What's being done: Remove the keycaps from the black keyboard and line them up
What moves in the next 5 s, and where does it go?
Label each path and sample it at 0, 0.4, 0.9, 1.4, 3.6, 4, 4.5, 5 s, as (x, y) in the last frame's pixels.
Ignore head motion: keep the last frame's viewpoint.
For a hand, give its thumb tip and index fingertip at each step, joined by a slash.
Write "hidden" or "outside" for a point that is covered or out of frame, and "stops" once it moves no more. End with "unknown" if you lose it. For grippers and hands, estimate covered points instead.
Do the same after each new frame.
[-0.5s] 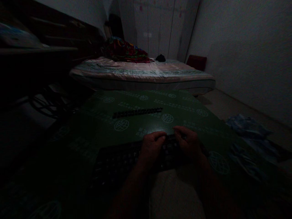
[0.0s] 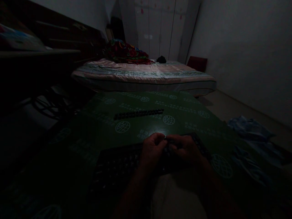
black keycap: (166, 139) (168, 140) (171, 134) (167, 114) (164, 113) stops
left hand: (166, 141)/(166, 138) (161, 140)/(162, 136) (165, 150)/(166, 145) stops
right hand: (172, 146)/(166, 140) (172, 143)/(167, 139) (174, 136)/(170, 134) (167, 115)/(166, 115) (165, 115)/(163, 113) (164, 114)/(163, 112) (165, 111)/(165, 111) (189, 115)/(187, 126)

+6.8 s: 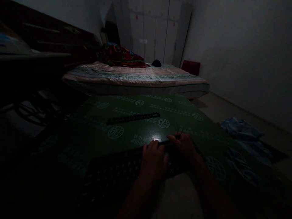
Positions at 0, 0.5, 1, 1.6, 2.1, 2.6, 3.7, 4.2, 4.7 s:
black keycap: hidden hidden hidden hidden (172, 140) (171, 137) (174, 123) (163, 116) (162, 115)
left hand: (165, 155)/(164, 151) (172, 149)/(176, 143) (172, 147)/(175, 146) (172, 147)/(176, 144) (172, 142)/(173, 139) (171, 137)/(166, 137) (168, 136)/(167, 136) (167, 141)/(169, 141) (168, 143)/(170, 142)
right hand: (168, 136)/(174, 143) (171, 136)/(175, 143) (173, 135)/(178, 142) (175, 133)/(182, 141) (180, 130)/(183, 138) (173, 140)/(169, 135) (174, 125)/(173, 124) (164, 118)/(163, 117) (163, 117)/(161, 116)

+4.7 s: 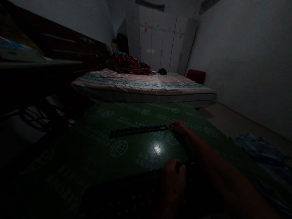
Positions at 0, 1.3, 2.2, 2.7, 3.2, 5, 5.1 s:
left hand: (182, 167)/(184, 166) (182, 168)/(185, 166) (186, 168)/(188, 167) (188, 173)/(192, 169) (188, 174)/(192, 169) (193, 172)/(194, 169) (193, 173)/(194, 169)
right hand: (172, 129)/(169, 128) (172, 126)/(171, 125) (202, 159)/(201, 162) (201, 162)/(198, 163) (200, 166)/(197, 167) unknown

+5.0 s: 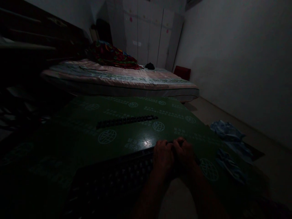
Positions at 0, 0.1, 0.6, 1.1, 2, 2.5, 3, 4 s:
black keycap: hidden hidden (174, 144) (171, 142) (169, 141) (165, 124) (160, 117) (159, 118)
left hand: (173, 149)/(174, 148) (173, 150)/(174, 148) (171, 152)/(173, 150) (170, 143)/(173, 141) (170, 145)/(170, 143) (160, 140)/(159, 138) (161, 142)/(162, 141) (163, 143)/(164, 142)

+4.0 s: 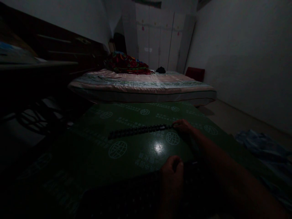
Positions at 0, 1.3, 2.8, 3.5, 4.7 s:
thin metal prying tool: hidden hidden (219, 202) (229, 215) (226, 175)
left hand: (181, 163)/(183, 161) (185, 160)/(185, 159) (197, 169)/(196, 166) (192, 172)/(195, 170) (204, 182)/(201, 182)
right hand: (174, 127)/(172, 126) (210, 161)/(207, 163) (214, 186)/(208, 193) (212, 195)/(203, 180) (211, 188)/(209, 183)

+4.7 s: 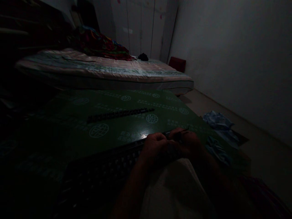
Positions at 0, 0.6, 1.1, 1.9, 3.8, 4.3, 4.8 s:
thin metal prying tool: (181, 133) (174, 122) (170, 123) (171, 124) (175, 124) (178, 125) (182, 124)
left hand: (168, 142)/(167, 143) (169, 139)/(168, 141) (165, 134)/(163, 135) unknown
right hand: (171, 143)/(170, 141) (170, 135)/(171, 134) (169, 133)/(171, 132) (170, 133)/(171, 132) (171, 123)/(167, 129) (175, 122)/(171, 131) (179, 121)/(172, 131)

